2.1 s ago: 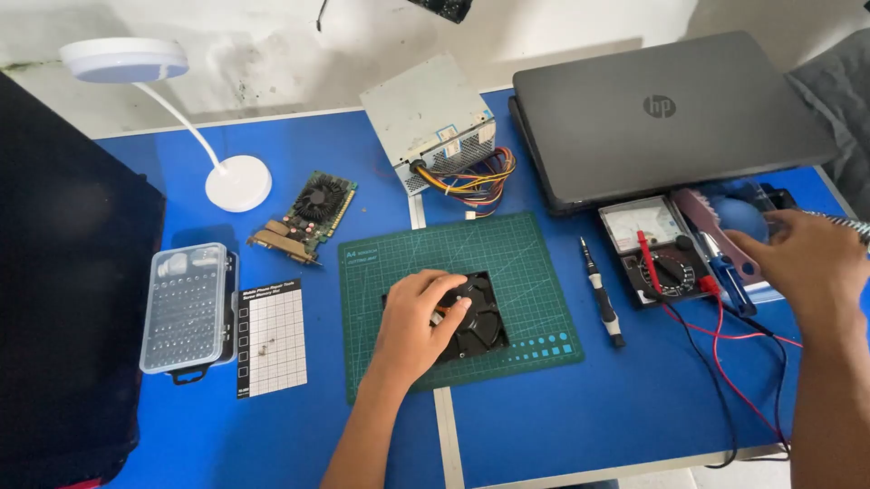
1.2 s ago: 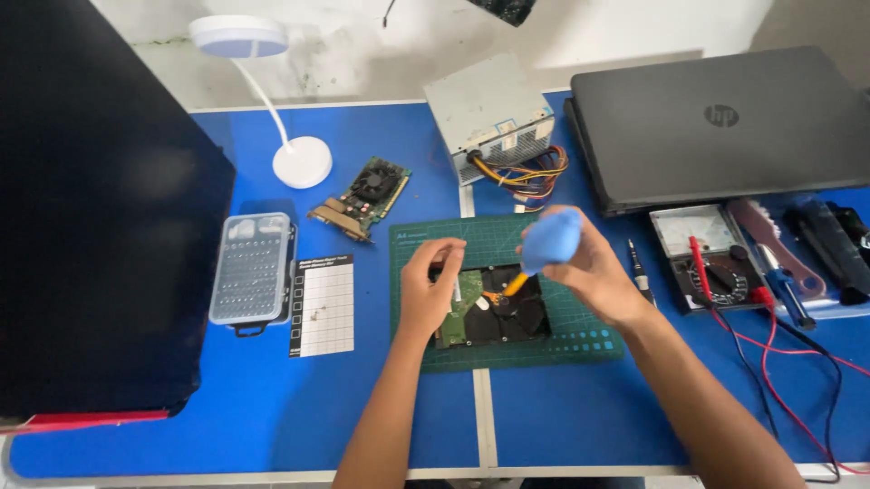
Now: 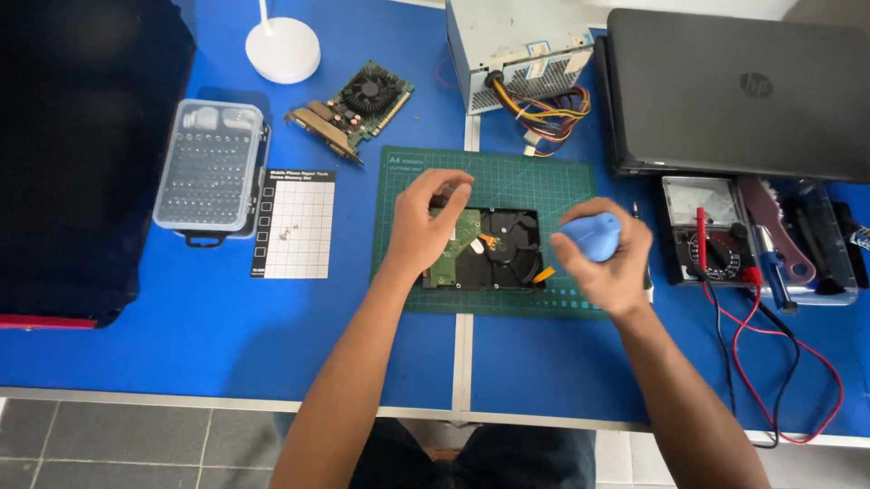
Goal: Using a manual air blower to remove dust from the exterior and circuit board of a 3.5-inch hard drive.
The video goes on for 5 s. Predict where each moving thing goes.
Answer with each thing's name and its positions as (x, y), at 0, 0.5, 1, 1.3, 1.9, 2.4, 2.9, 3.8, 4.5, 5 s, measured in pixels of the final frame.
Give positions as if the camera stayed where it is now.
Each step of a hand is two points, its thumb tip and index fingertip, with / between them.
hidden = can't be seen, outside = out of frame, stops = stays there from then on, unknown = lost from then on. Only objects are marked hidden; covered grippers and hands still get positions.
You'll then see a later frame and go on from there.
blue air blower with orange nozzle: (589, 239) (586, 234) (560, 238) (541, 237) (508, 231) (509, 234) (506, 231) (502, 228) (473, 202) (469, 205)
left hand: (466, 186)/(473, 180) (472, 188)/(474, 181) (476, 187)/(483, 179) (526, 248)/(514, 196) (523, 237)/(519, 200) (521, 236)/(515, 202) (521, 234)/(513, 207) (523, 250)/(502, 205) (492, 213)/(480, 177) (499, 219)/(486, 186)
right hand: (550, 237)/(562, 230) (544, 233)/(562, 221) (519, 261)/(551, 209) (508, 267)/(566, 212) (488, 280)/(517, 212) (494, 265)/(514, 209) (493, 263)/(514, 207) (510, 266)/(525, 203) (519, 247)/(526, 194) (514, 247)/(523, 196)

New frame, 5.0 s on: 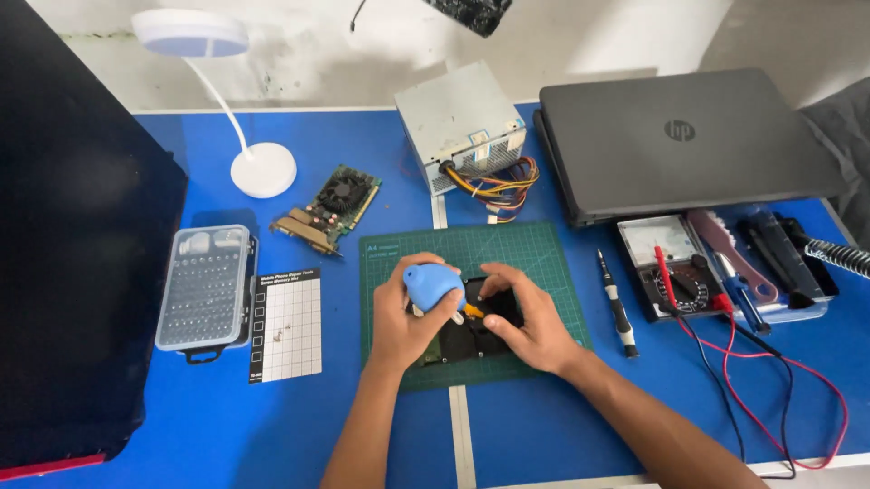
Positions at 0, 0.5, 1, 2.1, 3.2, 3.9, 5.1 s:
blue air blower with orange nozzle: (434, 287) (433, 290) (404, 279) (474, 309) (470, 308) (470, 307) (478, 312)
left hand: (462, 295)/(445, 268) (451, 288)/(435, 271) (430, 280)/(408, 259) (497, 338)/(480, 289) (492, 319)/(477, 293) (491, 320)/(477, 293) (499, 326)/(476, 298)
right hand: (485, 316)/(485, 268) (478, 324)/(481, 273) (502, 296)/(500, 259) (510, 291)/(497, 258) (498, 341)/(488, 281) (498, 338)/(486, 274) (474, 346)/(478, 293)

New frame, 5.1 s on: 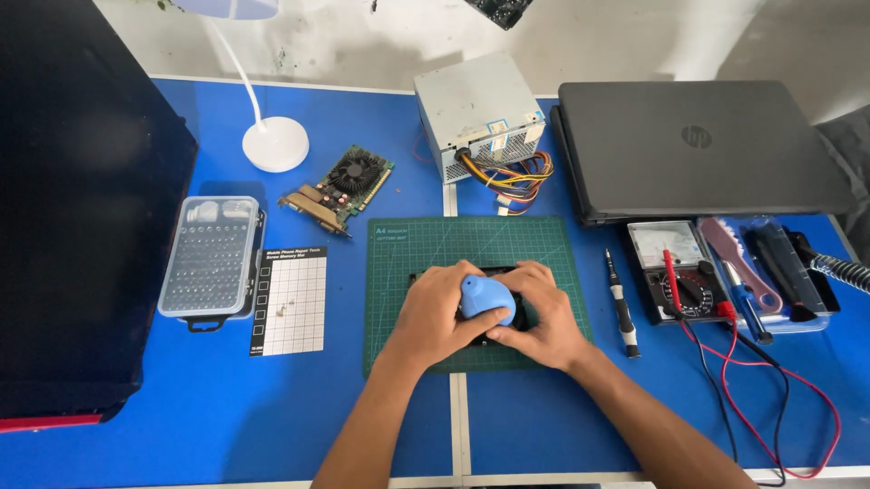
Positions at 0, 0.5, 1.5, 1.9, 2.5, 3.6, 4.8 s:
blue air blower with orange nozzle: (487, 299) (493, 301) (513, 282) (516, 280) (517, 280) (511, 285) (517, 279)
left hand: (507, 314)/(486, 284) (506, 318)/(499, 263) (453, 256)/(460, 250) (461, 261)/(462, 254) stops
right hand: (480, 332)/(487, 280) (483, 335)/(489, 293) (500, 308)/(509, 274) (507, 303)/(512, 274) (510, 300)/(509, 275) (503, 296)/(508, 281) (512, 293)/(513, 281)

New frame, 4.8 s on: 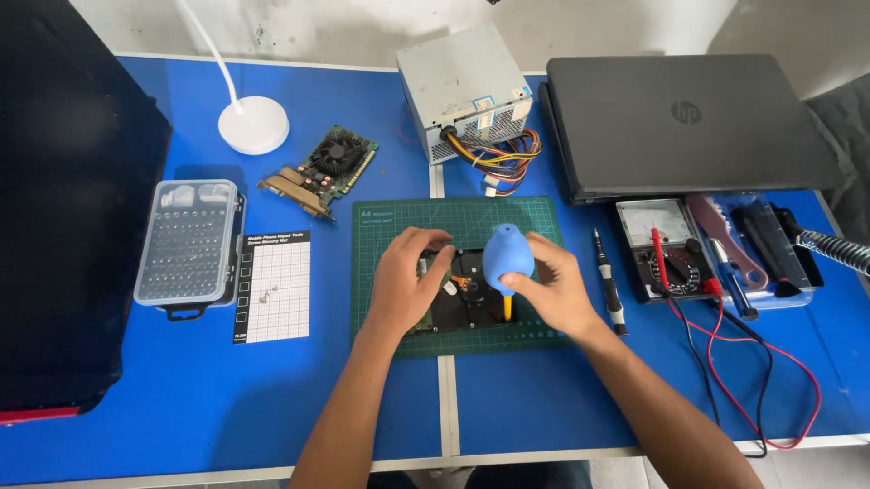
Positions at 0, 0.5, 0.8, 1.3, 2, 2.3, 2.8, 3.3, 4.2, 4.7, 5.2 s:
blue air blower with orange nozzle: (507, 261) (525, 245) (521, 241) (529, 238) (528, 235) (530, 235) (530, 237) (528, 236) (529, 238) (530, 246) (513, 262)
left hand: (452, 247)/(451, 241) (428, 253)/(421, 239) (439, 371)/(428, 245) (437, 334)/(413, 239) (443, 329)/(413, 240) (438, 330)/(413, 241) (444, 333)/(413, 241) (373, 281)/(371, 290) (452, 332)/(417, 237) (450, 330)/(420, 240) (450, 329)/(414, 237)
right hand: (502, 275)/(503, 263) (517, 256)/(516, 242) (508, 260)/(514, 223) (518, 250)/(525, 221) (520, 254)/(530, 215) (519, 254)/(530, 215) (519, 257)/(528, 217) (518, 255)/(529, 217) (517, 256)/(530, 215) (518, 257)/(530, 222) (489, 291)/(513, 235)

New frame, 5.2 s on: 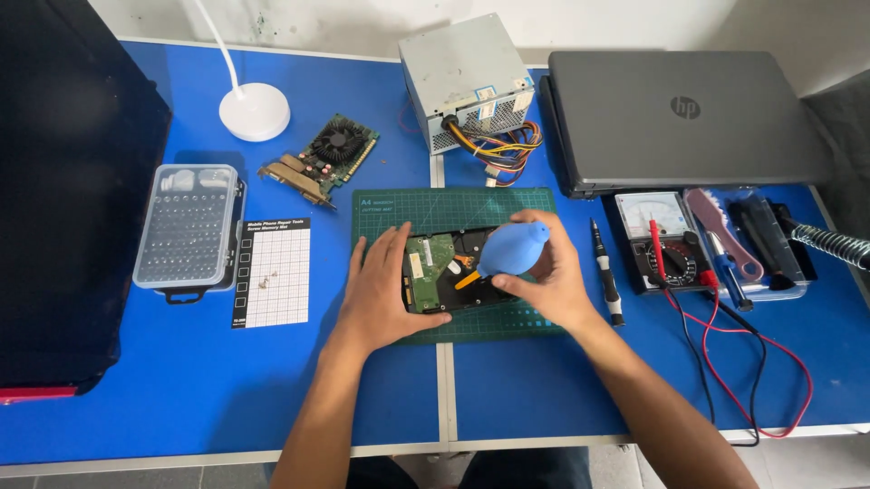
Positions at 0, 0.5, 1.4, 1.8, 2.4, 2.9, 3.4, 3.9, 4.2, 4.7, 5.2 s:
blue air blower with orange nozzle: (511, 250) (516, 256) (519, 252) (502, 270) (481, 295) (497, 288) (517, 271) (529, 246) (528, 246) (527, 246) (519, 250)
right hand: (487, 278)/(512, 223) (486, 277)/(502, 235) (487, 271)/(507, 233) (475, 287)/(489, 251) (456, 305)/(463, 276) (468, 310)/(478, 269) (492, 280)/(497, 257) (500, 256)/(515, 228) (502, 252)/(514, 225) (503, 253)/(512, 225) (495, 260)/(505, 227)

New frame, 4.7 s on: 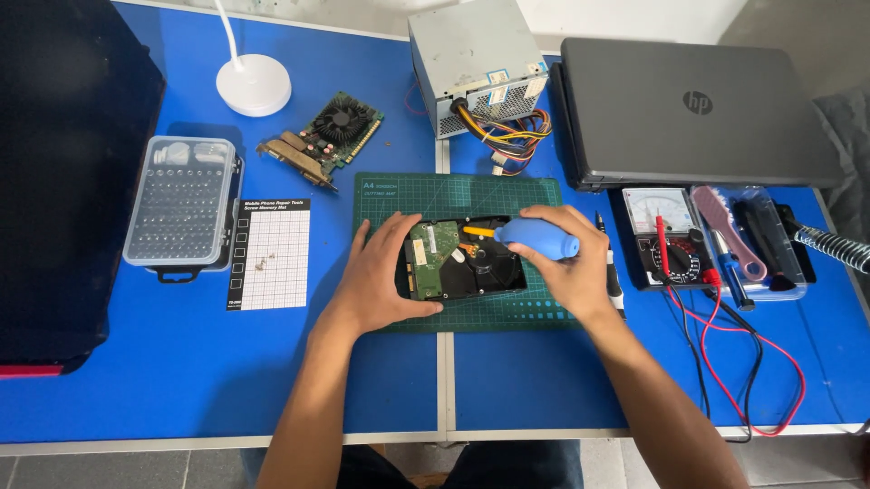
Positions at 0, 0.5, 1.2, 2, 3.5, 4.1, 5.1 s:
blue air blower with orange nozzle: (536, 238) (527, 241) (525, 245) (543, 233) (559, 236) (566, 228) (568, 249)
right hand: (510, 243)/(522, 216) (502, 250)/(515, 217) (500, 249)/(505, 223) (514, 243)/(532, 213) (525, 228)/(540, 218) (539, 218)/(553, 206) (542, 237)/(552, 231)

